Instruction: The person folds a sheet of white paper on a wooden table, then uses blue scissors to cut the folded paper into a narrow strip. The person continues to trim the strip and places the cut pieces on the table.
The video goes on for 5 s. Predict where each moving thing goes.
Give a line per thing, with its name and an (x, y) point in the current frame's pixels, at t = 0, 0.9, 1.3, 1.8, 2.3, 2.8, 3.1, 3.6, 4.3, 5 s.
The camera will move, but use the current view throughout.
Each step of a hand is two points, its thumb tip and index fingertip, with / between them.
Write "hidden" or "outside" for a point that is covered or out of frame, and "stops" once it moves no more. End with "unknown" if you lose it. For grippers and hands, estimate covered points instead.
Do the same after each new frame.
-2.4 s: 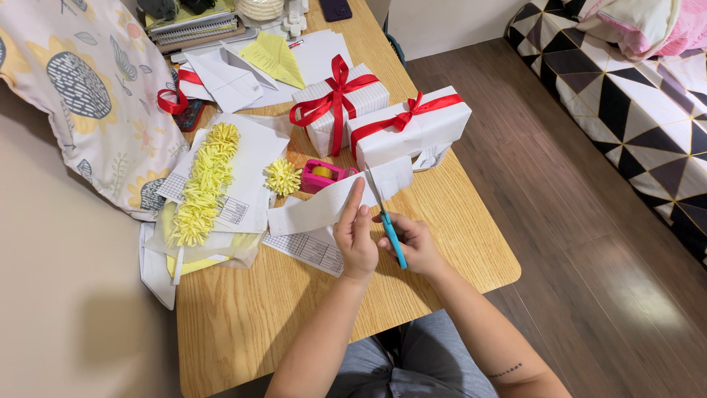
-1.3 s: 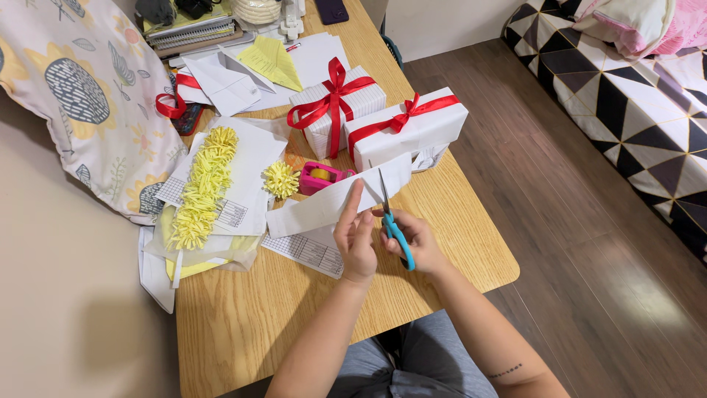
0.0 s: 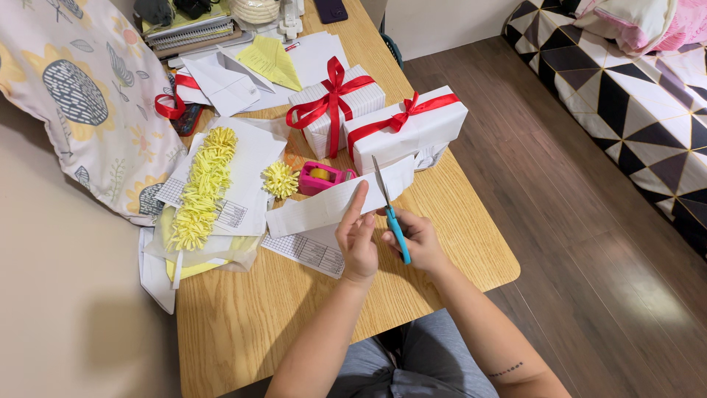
right hand: (382, 234)/(378, 213) (381, 246)/(375, 214) (382, 243)/(378, 210) (380, 242)/(377, 210) (379, 239)/(377, 215) (381, 247)/(373, 215) (381, 245)/(375, 216) (376, 241)/(375, 214) (379, 248)/(373, 217) (376, 241)/(374, 214)

